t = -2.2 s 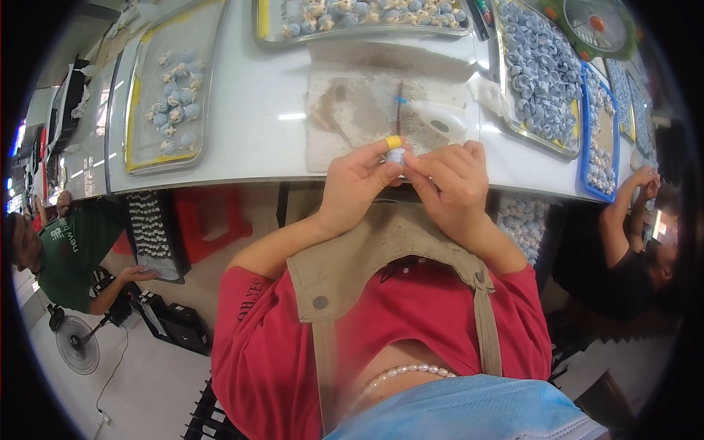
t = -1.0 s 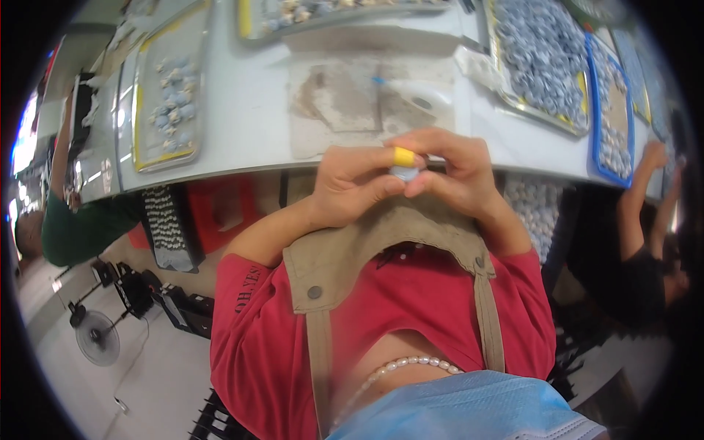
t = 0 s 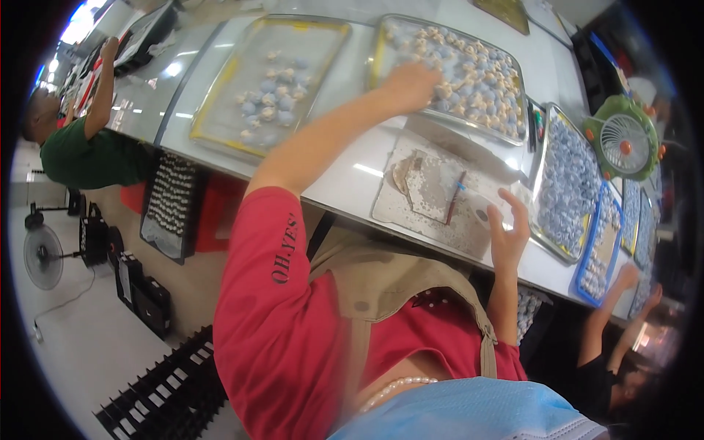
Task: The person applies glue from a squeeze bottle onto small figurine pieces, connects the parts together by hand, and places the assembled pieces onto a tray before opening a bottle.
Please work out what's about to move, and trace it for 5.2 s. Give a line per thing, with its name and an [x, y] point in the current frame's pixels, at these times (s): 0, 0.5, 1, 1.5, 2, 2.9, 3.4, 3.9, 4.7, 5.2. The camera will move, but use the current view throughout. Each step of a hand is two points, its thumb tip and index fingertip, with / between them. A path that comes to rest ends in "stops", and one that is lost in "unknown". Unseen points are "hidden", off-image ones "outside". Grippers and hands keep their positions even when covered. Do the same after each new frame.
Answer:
translucent glue squeeze bottle with blue tip: [484, 211] [493, 214] [504, 258] [491, 253] [495, 250] [492, 197] stops
small blue and cream figurine: hidden [435, 203] [440, 232] [435, 232] [438, 230] [450, 239] [451, 229] [475, 200] [461, 210] [481, 232]
small light blue figurine cap: hidden hidden hidden hidden hidden hidden hidden [485, 210] [461, 213] [481, 236]
left hand: [428, 93]/[433, 76] [434, 204]/[437, 187] [443, 243]/[444, 221] [438, 244]/[439, 224] [442, 241]/[440, 222] [448, 239]/[457, 229] [447, 231]/[456, 216] [471, 197]/[473, 184] [463, 219]/[469, 203] [481, 244]/[489, 226]
right hand: [493, 208]/[503, 195] [487, 221]/[497, 210] [494, 256]/[513, 248] [476, 252]/[497, 246] [480, 248]/[501, 244] [545, 209]/[549, 203] [542, 196]/[545, 189] [470, 214]/[493, 206] [473, 222]/[478, 211] [481, 243]/[482, 214]

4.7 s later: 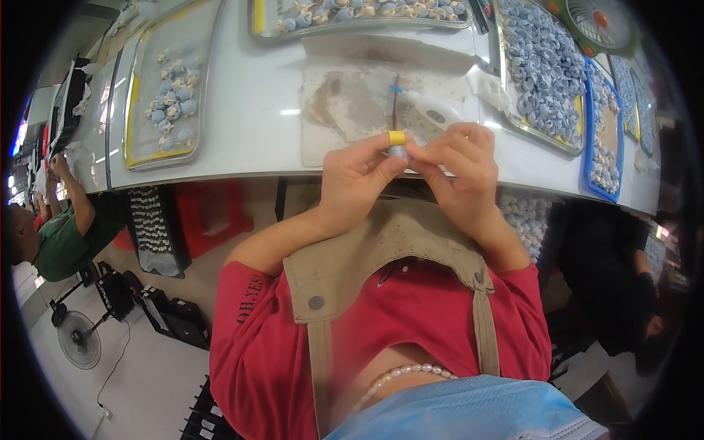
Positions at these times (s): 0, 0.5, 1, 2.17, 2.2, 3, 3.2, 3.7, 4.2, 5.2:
translucent glue squeeze bottle with blue tip: [433, 111] [433, 111] [433, 111] [433, 111] [433, 111] [468, 175] [458, 176] [473, 173] [453, 122] [447, 112]
small blue and cream figurine: [397, 152] [432, 175] [436, 187] hidden hidden hidden hidden hidden hidden hidden
small light blue figurine cap: [399, 156] [433, 181] [436, 192] hidden hidden hidden hidden hidden hidden hidden
small blue and cream figurine: hidden hidden hidden hidden hidden [390, 155] [386, 156] [390, 155] [378, 146] [418, 141]
left hand: [403, 164]/[408, 138] [434, 194]/[441, 164] [440, 202]/[450, 178] outside [332, 3]/outside [394, 164]/[390, 139] [390, 167]/[386, 140] [393, 164]/[390, 140] [365, 145]/[375, 129] [418, 150]/[419, 124]
right hand: [420, 162]/[419, 148] [437, 189]/[428, 150] [445, 198]/[437, 163] [459, 135]/[476, 106] [458, 136]/[473, 108] [456, 176]/[482, 162] [445, 176]/[471, 163] [457, 172]/[483, 161] [453, 127]/[465, 120] [525, 103]/[522, 86]

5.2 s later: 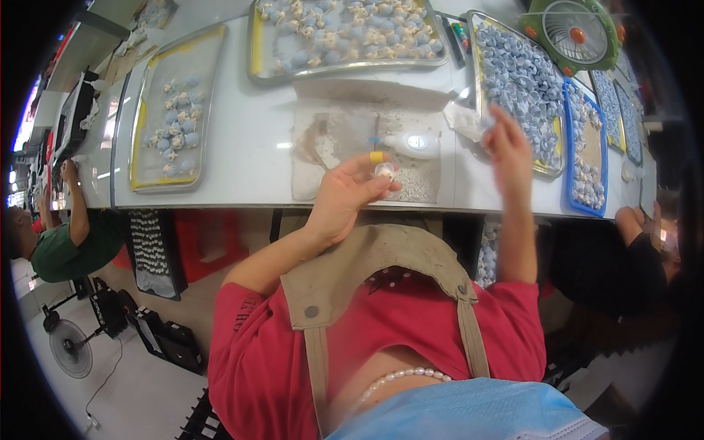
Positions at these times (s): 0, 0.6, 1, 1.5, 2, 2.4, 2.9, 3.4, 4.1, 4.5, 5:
translucent glue squeeze bottle with blue tip: [412, 143] [412, 143] [412, 143] [412, 143] [412, 143] [412, 143] [412, 143] [418, 148] [423, 201] [409, 198] [419, 194]
small blue and cream figurine: [385, 173] [369, 171] [370, 172] [391, 190] [393, 208] hidden hidden hidden hidden hidden hidden
small light blue figurine cap: hidden [384, 173] [373, 177] [392, 195] [393, 212] hidden hidden hidden hidden hidden hidden
small blue and cream figurine: hidden hidden hidden hidden hidden hidden hidden [305, 102] [358, 189] [353, 189] [346, 183]
left hand: [384, 182]/[387, 157] [375, 185]/[375, 152] [372, 185]/[375, 158] [389, 204]/[398, 178] [395, 224]/[403, 199] [301, 141]/[298, 122] [265, 14]/[274, 1] [306, 102]/[305, 85] [361, 198]/[362, 173] [357, 197]/[357, 175] unknown
right hand: [492, 127]/[489, 110] [397, 172]/[392, 167] [388, 184]/[388, 172] [400, 191]/[401, 164] [400, 220]/[389, 186] [368, 187]/[364, 145] [420, 156]/[419, 141] [421, 158]/[431, 135] [413, 204]/[434, 188] [403, 202]/[421, 187] [411, 196]/[430, 183]

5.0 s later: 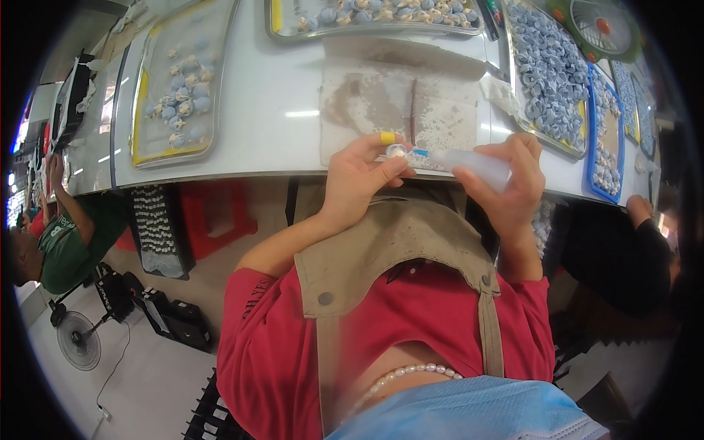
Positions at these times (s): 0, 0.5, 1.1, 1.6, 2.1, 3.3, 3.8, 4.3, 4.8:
translucent glue squeeze bottle with blue tip: [479, 166] [463, 104] stops
small blue and cream figurine: [392, 150] [386, 143] [431, 145] [432, 137] [423, 135] [440, 170] [431, 178] [410, 151] hidden
small light blue figurine cap: hidden hidden hidden hidden [432, 145] [442, 176] [431, 182] [410, 155] hidden
right hand: [463, 168]/[485, 155] [474, 111]/[480, 107] [547, 93]/[547, 89] [558, 99]/[562, 97] [447, 150]/[450, 143] [445, 187]/[434, 140] [434, 190]/[423, 152] [420, 164]/[409, 131] [484, 132]/[481, 118]

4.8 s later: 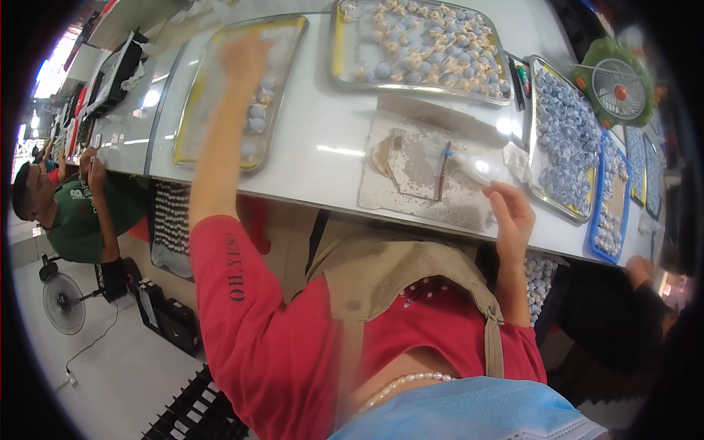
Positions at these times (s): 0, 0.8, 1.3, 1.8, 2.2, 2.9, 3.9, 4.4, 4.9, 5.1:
translucent glue squeeze bottle with blue tip: [479, 167] [480, 171] [504, 201] [502, 227] [502, 228] [505, 200] [477, 155] stops
small blue and cream figurine: hidden [406, 150] [441, 200] [432, 211] [431, 211] [425, 207] [451, 218] [445, 215] [446, 221] [457, 229]
small light blue figurine cap: hidden hidden hidden hidden hidden hidden [463, 225] [446, 219] [446, 225] [456, 234]
left hand: [274, 42]/[264, 35] [403, 154]/[403, 134] [437, 204]/[442, 186] [436, 223]/[434, 199] [435, 225]/[434, 199] [429, 217]/[424, 197] [452, 231]/[454, 204] [445, 224]/[449, 201] [443, 230]/[450, 210] [454, 243]/[464, 219]
right hand: [494, 196]/[493, 184] [478, 179]/[487, 163] [499, 206]/[508, 190] [488, 226]/[511, 216] [486, 228]/[508, 220] [490, 201]/[506, 192] [468, 228]/[467, 214] [452, 230]/[460, 221] [454, 230]/[464, 207] [461, 242]/[462, 197]

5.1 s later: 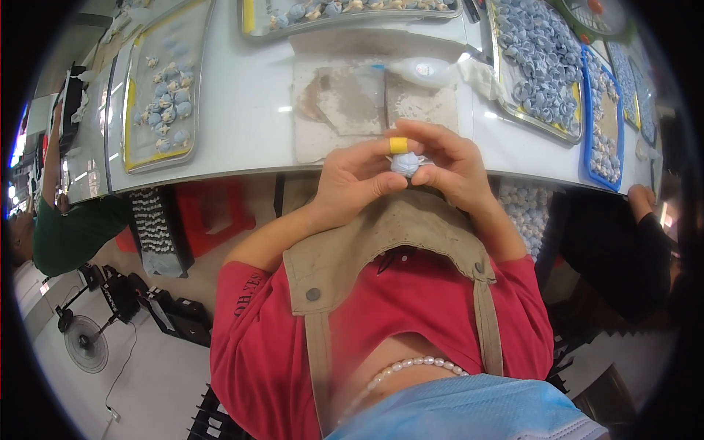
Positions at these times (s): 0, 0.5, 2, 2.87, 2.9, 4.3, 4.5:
translucent glue squeeze bottle with blue tip: [425, 71] [425, 71] [433, 76] [457, 157] [455, 156] [422, 112] [422, 112]
small blue and cream figurine: [404, 159] [412, 176] hidden hidden hidden hidden hidden
small light blue figurine cap: [405, 166] [412, 180] hidden hidden hidden hidden hidden
small blue and cream figurine: hidden hidden [325, 98] [377, 149] [377, 149] [362, 144] hidden
left hand: [402, 177]/[412, 146] [412, 192]/[418, 167] [323, 92]/[335, 79] [381, 161]/[378, 136] [381, 161]/[377, 136] [369, 154]/[371, 130] [407, 149]/[410, 126]
right hand: [413, 175]/[405, 119] [416, 186]/[409, 148] [433, 90]/[445, 70] [440, 159]/[466, 144] [438, 158]/[465, 144] [512, 94]/[513, 86] [535, 101]/[536, 88]

